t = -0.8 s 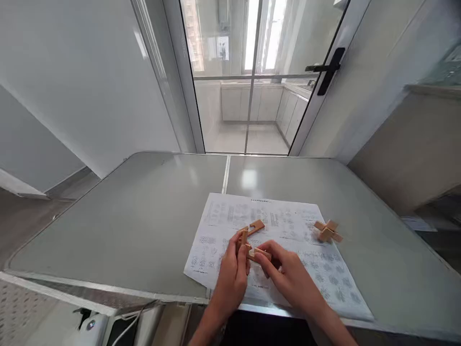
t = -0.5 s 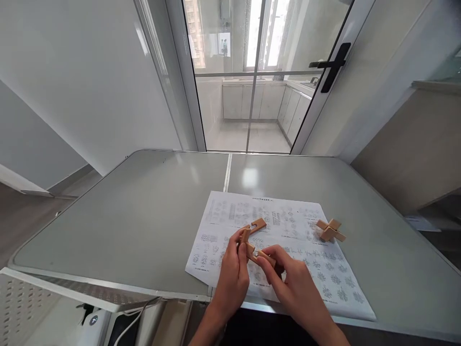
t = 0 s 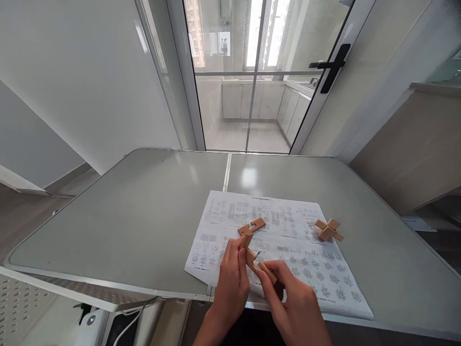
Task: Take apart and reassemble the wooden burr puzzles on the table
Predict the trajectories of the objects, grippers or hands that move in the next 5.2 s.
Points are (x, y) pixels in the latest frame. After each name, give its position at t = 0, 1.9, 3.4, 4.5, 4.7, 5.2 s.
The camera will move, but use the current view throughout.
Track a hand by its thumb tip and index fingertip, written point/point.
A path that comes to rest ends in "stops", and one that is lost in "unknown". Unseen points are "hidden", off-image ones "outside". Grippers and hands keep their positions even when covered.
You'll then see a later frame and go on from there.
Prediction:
flat brown notched wooden slat: (253, 227) (253, 227) (253, 227) (240, 214) (231, 210) (220, 210)
flat brown slotted wooden slat: (246, 241) (225, 225) (244, 217) (237, 207) (228, 203) (219, 202)
flat brown notched wooden slat: (261, 266) hidden (249, 238) (241, 221) (233, 218) (222, 218)
left hand: (243, 249)/(253, 243) (221, 230)/(229, 224) (238, 221)/(243, 215) (241, 225)/(241, 207) (231, 219)/(232, 202) (266, 229)/(271, 226)

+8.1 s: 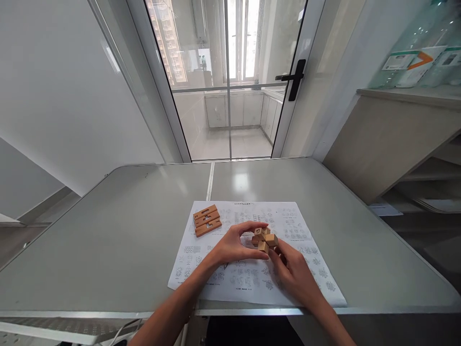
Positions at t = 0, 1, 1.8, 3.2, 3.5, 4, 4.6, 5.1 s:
light notched wooden burr block: (264, 240) (262, 236) (265, 241) (259, 248) (257, 235) (234, 219) (230, 217) (225, 215)
light notched wooden burr block: (264, 238) (264, 235) (266, 240) (272, 245) (280, 223) (250, 216) (252, 220) (250, 222)
light notched wooden burr block: (264, 238) (264, 234) (268, 239) (272, 244) (285, 227) (256, 217) (252, 220) (255, 222)
left hand: (270, 262)/(270, 226) (271, 253)/(267, 223) (273, 261)/(271, 228) (272, 269)/(271, 252) (266, 249)/(260, 225) (240, 224)/(234, 209) (246, 224)/(249, 216) (249, 225)/(251, 220)
right hand: (268, 248)/(270, 260) (266, 245)/(267, 250) (270, 245)/(267, 245) (274, 259)/(268, 231) (279, 237)/(284, 211) (250, 226)/(253, 208) (248, 231)/(249, 211) (249, 233)/(250, 213)

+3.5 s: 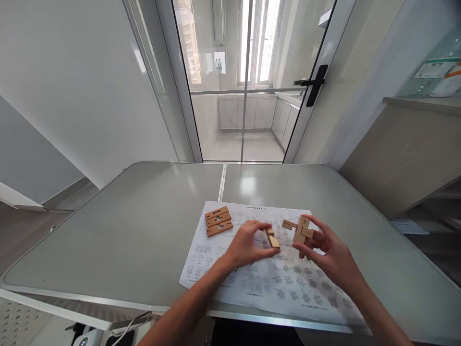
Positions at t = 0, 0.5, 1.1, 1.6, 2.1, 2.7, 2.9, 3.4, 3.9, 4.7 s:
light notched wooden burr block: (272, 238) (247, 220) (244, 218) (241, 215) stops
light notched wooden burr block: (296, 229) (263, 219) (265, 223) (263, 224) (270, 224) (272, 226) (271, 227) (270, 230) (263, 218) (255, 224)
light notched wooden burr block: (302, 234) (269, 220) (266, 223) (269, 225) (273, 226) (277, 229) (279, 224) (281, 223) (282, 210) (265, 224)
left hand: (279, 253)/(273, 228) (251, 226)/(246, 211) (258, 226)/(262, 218) (262, 227)/(264, 223) (268, 236)/(267, 231) (278, 239)/(275, 235) (274, 235)/(271, 232) (277, 239)/(272, 238) (260, 226)/(259, 224) (258, 228)/(252, 223)
right hand: (294, 243)/(299, 217) (264, 229)/(266, 210) (261, 234)/(262, 214) (262, 235)/(263, 216) (271, 238)/(264, 213) (279, 245)/(267, 217) (275, 236)/(271, 215) (286, 233)/(273, 212) (277, 217)/(279, 206) (261, 231)/(262, 211)

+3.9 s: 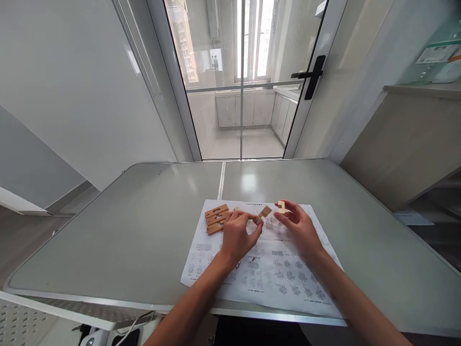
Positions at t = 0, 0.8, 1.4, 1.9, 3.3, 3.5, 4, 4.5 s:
light notched wooden burr block: (262, 215) (255, 221) (256, 221) (256, 222) (233, 217) stops
light notched wooden burr block: (282, 207) (265, 221) (264, 221) (261, 221) (237, 213) stops
left hand: (260, 223)/(258, 221) (258, 225)/(252, 220) (261, 228)/(258, 215) (263, 230)/(263, 213) (262, 232)/(272, 228) (266, 236)/(275, 232) stops
right hand: (276, 213)/(278, 203) (261, 228)/(261, 208) (263, 229)/(259, 209) (265, 233)/(257, 210) (269, 226)/(263, 227) (270, 229)/(264, 230) stops

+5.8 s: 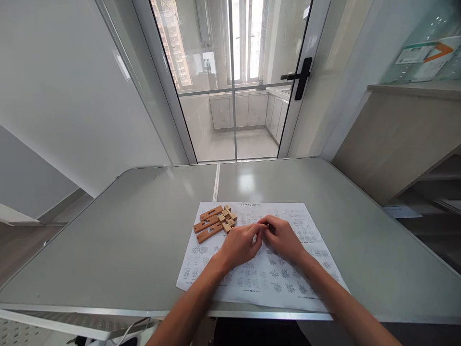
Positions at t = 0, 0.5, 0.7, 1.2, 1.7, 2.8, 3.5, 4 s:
flat brown notched wooden slat: (207, 223) (207, 223) (207, 223) (211, 220) (204, 236) (193, 259) stops
flat brown slotted wooden slat: (211, 213) (211, 213) (211, 213) (214, 212) (205, 225) (200, 244) (201, 248) (202, 249)
flat brown notched wooden slat: (210, 233) (210, 233) (210, 233) (214, 229) (209, 242) (201, 268) stops
left hand: (261, 235)/(268, 229) (234, 218)/(238, 213) (213, 215)/(212, 208) (212, 228)/(211, 211) (206, 247)/(200, 225) (206, 269)/(198, 245) (206, 272)/(199, 246) (206, 272)/(203, 251)

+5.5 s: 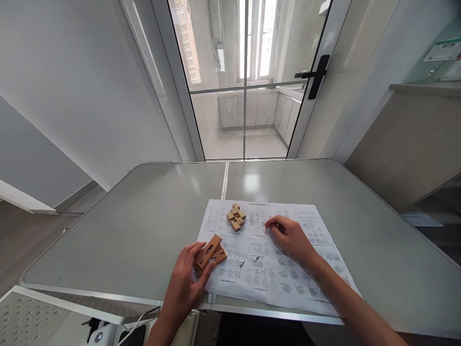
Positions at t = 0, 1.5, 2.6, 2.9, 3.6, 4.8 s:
flat brown notched wooden slat: (207, 256) (208, 258) (199, 250) (199, 251) (196, 256) (238, 248)
flat brown slotted wooden slat: (209, 251) (208, 255) (194, 249) (194, 250) (204, 252) (228, 242)
flat brown notched wooden slat: (217, 259) (217, 259) (217, 259) (202, 273) (232, 273) (268, 265)
left hand: (211, 261)/(206, 244) (206, 261)/(208, 247) (197, 252)/(197, 243) (197, 253)/(195, 244) (204, 254)/(203, 245) (227, 245)/(227, 244)
right hand: (272, 226)/(267, 230) (272, 226)/(267, 229) (248, 243)/(240, 244) (214, 273)/(207, 269) (238, 273)/(240, 282) (262, 264)/(261, 272)

